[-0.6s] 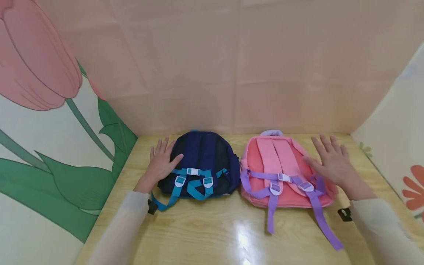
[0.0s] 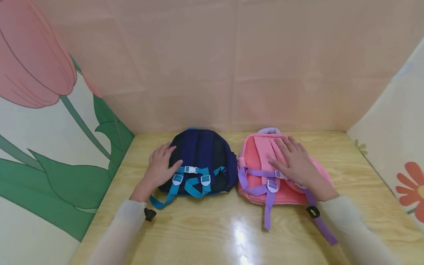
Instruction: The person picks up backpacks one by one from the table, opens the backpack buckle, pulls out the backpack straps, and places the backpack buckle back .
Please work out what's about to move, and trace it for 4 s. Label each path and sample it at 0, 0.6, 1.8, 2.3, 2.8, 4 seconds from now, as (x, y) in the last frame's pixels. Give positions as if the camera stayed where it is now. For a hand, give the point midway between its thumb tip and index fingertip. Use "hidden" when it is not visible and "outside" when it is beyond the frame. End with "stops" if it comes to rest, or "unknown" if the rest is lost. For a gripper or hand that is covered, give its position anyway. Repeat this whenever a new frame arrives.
left hand: (186, 153) (189, 160) (197, 168) stops
right hand: (282, 150) (260, 153) (229, 157) (220, 160) (211, 162) (204, 170)

